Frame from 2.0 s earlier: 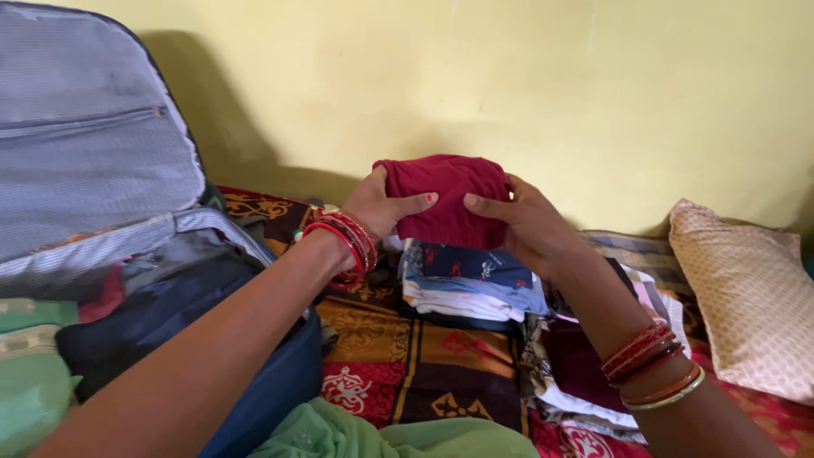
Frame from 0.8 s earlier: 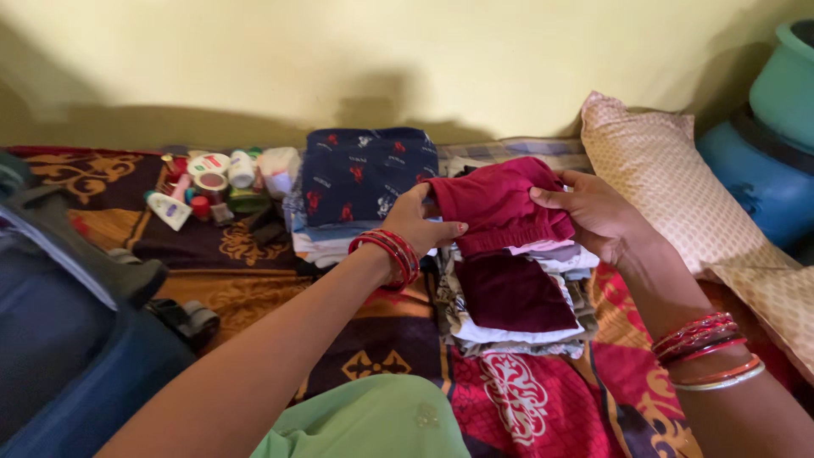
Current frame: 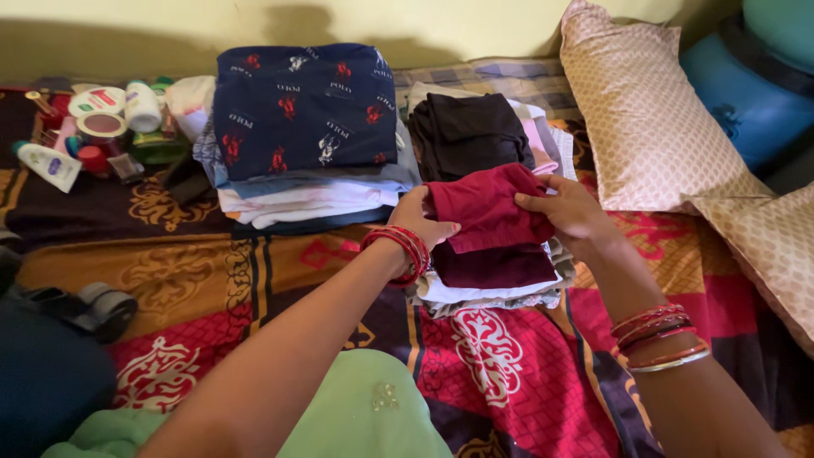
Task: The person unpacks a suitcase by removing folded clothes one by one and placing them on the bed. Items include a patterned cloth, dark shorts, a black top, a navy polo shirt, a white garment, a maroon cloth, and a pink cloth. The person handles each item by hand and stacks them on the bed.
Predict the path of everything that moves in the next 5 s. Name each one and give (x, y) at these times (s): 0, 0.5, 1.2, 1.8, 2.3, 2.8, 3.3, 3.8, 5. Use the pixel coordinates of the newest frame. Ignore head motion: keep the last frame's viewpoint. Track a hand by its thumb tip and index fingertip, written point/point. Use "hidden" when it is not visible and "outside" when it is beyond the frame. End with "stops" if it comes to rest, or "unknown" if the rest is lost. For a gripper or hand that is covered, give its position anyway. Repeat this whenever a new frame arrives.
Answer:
folded maroon cloth: (490, 207) (485, 215) (466, 215) (467, 219) (480, 243) stops
left hand: (458, 228)/(444, 196) (432, 231)/(417, 192) (475, 274)/(475, 215) (457, 288)/(474, 227) (429, 270)/(452, 221) (398, 262)/(428, 164) (302, 283)/(345, 167) (60, 314)/(108, 133) unknown
right hand: (519, 196)/(516, 182) (517, 206)/(529, 180) (482, 213)/(491, 192) (480, 214)/(492, 192) (469, 186)/(479, 155) (461, 165)/(468, 107) (401, 181)/(398, 111) (63, 156)/(35, 51) unknown

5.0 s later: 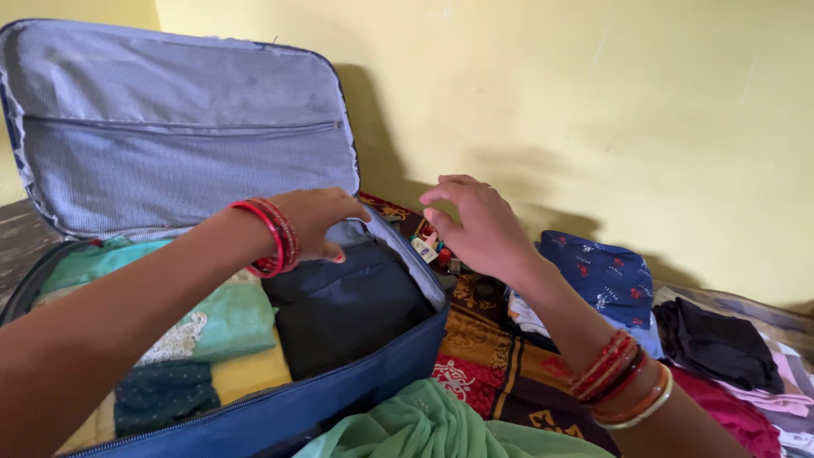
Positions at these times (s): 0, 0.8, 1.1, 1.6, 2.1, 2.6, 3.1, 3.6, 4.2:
left hand: (341, 260)/(369, 220) (315, 293)/(317, 255) (317, 292)/(306, 261) (295, 306)/(276, 287) (292, 321)/(276, 301) (306, 319)/(281, 298) (320, 322)/(306, 330) (318, 322)/(300, 322) (292, 297)/(296, 294)
right hand: (429, 213)/(424, 201) (358, 263)/(355, 258) (361, 276)/(357, 273) (382, 279)/(380, 276) (392, 281)/(410, 260) (391, 285)/(414, 266) (389, 291)/(413, 268) (388, 291)/(409, 270) (390, 277)/(417, 271)

